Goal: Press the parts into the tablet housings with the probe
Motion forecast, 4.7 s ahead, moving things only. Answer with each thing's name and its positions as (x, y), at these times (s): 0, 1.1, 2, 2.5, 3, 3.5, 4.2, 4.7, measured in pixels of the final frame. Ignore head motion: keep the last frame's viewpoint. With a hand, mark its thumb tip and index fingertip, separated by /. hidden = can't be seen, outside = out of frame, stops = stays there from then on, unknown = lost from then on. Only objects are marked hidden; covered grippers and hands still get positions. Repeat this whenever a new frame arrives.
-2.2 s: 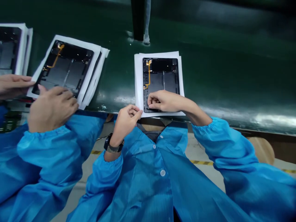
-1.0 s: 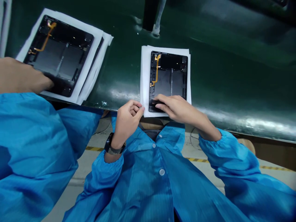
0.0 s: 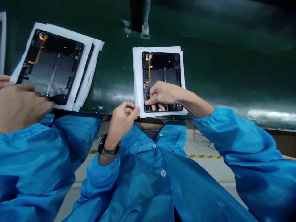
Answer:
thin black probe: (148, 94) hidden hidden hidden (174, 85) (205, 80) (218, 86) (219, 87)
left hand: (139, 107)/(136, 109) (150, 107)/(143, 110) (145, 108)/(142, 112) (147, 107)/(142, 112) (148, 110)/(143, 116) (148, 113)/(145, 119) (149, 115)/(146, 119) (150, 115)/(148, 119)
right hand: (141, 108)/(155, 105) (140, 105)/(149, 105) (141, 101)/(149, 105) (141, 102)/(150, 104) (164, 85)/(175, 92) (198, 80)/(205, 88) (212, 85)/(214, 91) (213, 86)/(213, 91)

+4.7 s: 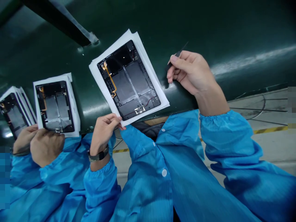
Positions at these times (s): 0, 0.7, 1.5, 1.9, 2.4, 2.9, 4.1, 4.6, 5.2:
thin black probe: (177, 55) (177, 57) (172, 56) (162, 54) (151, 64) (148, 64) (151, 63) (155, 62) (155, 62)
black tablet housing on white sheet: hidden hidden hidden hidden hidden hidden (52, 107) (51, 106) (67, 108)
left hand: (123, 118)/(123, 123) (123, 118)/(123, 122) (125, 121)/(120, 122) (112, 119)/(110, 119) (92, 117)/(97, 120) (68, 135)/(78, 136) unknown
right hand: (169, 59)/(174, 65) (170, 55)/(175, 64) (166, 55)/(171, 62) (156, 56)/(161, 62) (146, 64)/(152, 68) (144, 64)/(148, 65) (149, 58)/(149, 64) (152, 59)/(154, 62) (152, 59)/(155, 63)

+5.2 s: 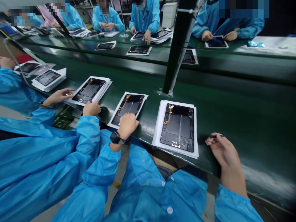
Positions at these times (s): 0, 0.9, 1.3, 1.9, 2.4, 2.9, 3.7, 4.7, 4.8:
thin black probe: (216, 136) (152, 150) (149, 143) (209, 143) (248, 130) (243, 145) (209, 149) hidden hidden
black tablet housing on white sheet: (128, 110) (137, 122) (135, 123) (173, 106) (194, 97) (195, 110) (178, 128) (184, 126) (184, 126)
left hand: (137, 121)/(136, 123) (123, 130)/(123, 133) (119, 135)/(120, 133) (155, 127)/(154, 122) (174, 118)/(171, 115) (178, 126)/(175, 122) (164, 141)/(158, 131) (165, 143)/(163, 145) (166, 141)/(163, 145)
right hand: (217, 135)/(213, 135) (150, 152)/(147, 154) (146, 143)/(143, 140) (204, 146)/(194, 133) (239, 134)/(227, 121) (236, 146)/(224, 132) (209, 149)/(201, 143) (172, 141)/(170, 142) (171, 141)/(170, 142)

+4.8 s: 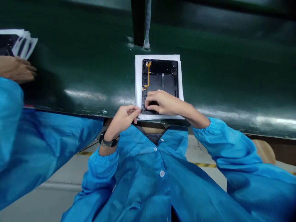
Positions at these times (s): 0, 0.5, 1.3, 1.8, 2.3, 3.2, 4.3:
left hand: (142, 110)/(141, 115) (145, 113)/(140, 121) (147, 112)/(142, 120) (149, 112)/(143, 119) (146, 111)/(143, 118) stops
right hand: (149, 107)/(148, 110) (144, 109)/(145, 111) (140, 108)/(143, 103) unknown

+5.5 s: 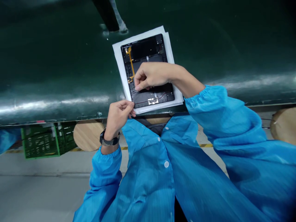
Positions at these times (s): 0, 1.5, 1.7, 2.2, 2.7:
right hand: (136, 92)/(140, 92) (136, 91)/(139, 91) (137, 91)/(138, 91) (136, 90)/(139, 90) (186, 56)/(186, 61)

